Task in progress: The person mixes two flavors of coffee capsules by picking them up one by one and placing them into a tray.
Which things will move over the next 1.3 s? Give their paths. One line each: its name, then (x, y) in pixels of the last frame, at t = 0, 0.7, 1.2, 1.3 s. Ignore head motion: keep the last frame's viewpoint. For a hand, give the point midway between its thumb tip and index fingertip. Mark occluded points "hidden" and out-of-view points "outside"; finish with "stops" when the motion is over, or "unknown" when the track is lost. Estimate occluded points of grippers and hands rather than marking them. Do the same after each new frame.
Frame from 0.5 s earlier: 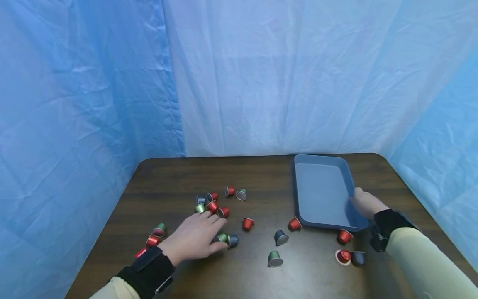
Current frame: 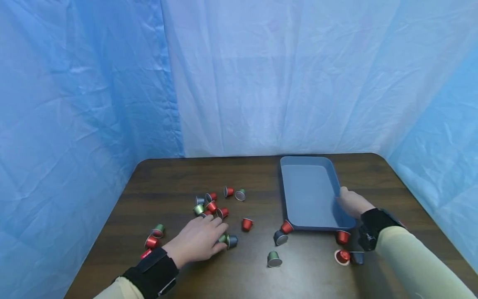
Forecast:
blue-gray tray: (313, 193) (299, 195) (292, 196) (292, 196)
right hand: (338, 197) (323, 197) (316, 197) (316, 197)

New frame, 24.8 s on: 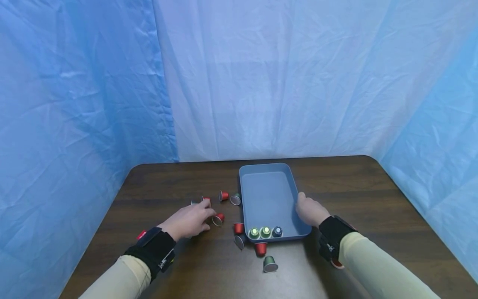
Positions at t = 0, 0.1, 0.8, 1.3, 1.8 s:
red coffee capsule: hidden hidden (204, 229) (207, 216) hidden
left hand: (211, 223) (211, 225) (203, 236) (209, 220) unknown

